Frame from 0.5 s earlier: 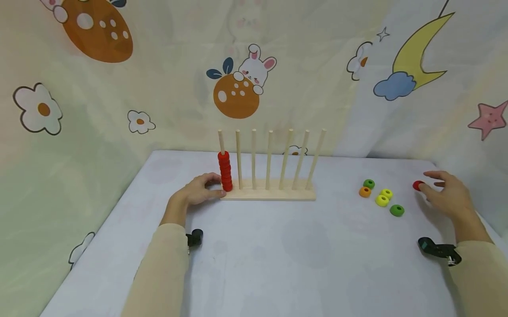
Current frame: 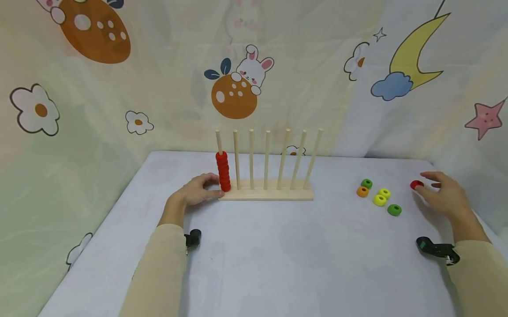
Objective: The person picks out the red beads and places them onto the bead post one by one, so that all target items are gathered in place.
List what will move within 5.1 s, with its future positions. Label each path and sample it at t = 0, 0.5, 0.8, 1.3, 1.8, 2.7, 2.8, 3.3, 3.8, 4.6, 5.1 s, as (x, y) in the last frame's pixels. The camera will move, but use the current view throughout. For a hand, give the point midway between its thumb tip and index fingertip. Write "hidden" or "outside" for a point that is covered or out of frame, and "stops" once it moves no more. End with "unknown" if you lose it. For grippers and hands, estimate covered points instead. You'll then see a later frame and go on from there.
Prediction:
red bead: (417, 185) (418, 187) (416, 187) (413, 174) (400, 169) (377, 160) (375, 159) (359, 150) (344, 153) (314, 150) (285, 149)
right hand: (426, 180) (420, 188) (420, 188) (412, 175) (396, 168) (376, 160) (372, 159) (356, 151) (341, 155) (310, 153) (281, 152)

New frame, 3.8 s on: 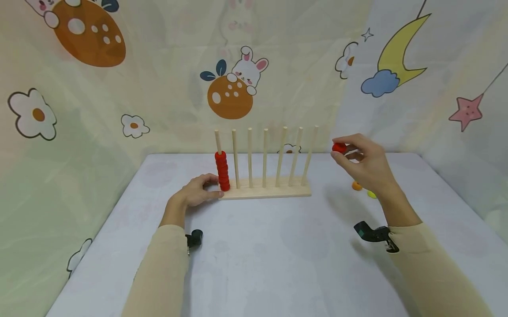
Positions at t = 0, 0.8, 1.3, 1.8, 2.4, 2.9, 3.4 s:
red bead: (340, 148) (311, 146) (284, 145) (271, 140) (248, 138) (228, 133) (219, 129)
right hand: (336, 150) (307, 149) (280, 148) (267, 143) (245, 140) (224, 135) (215, 130)

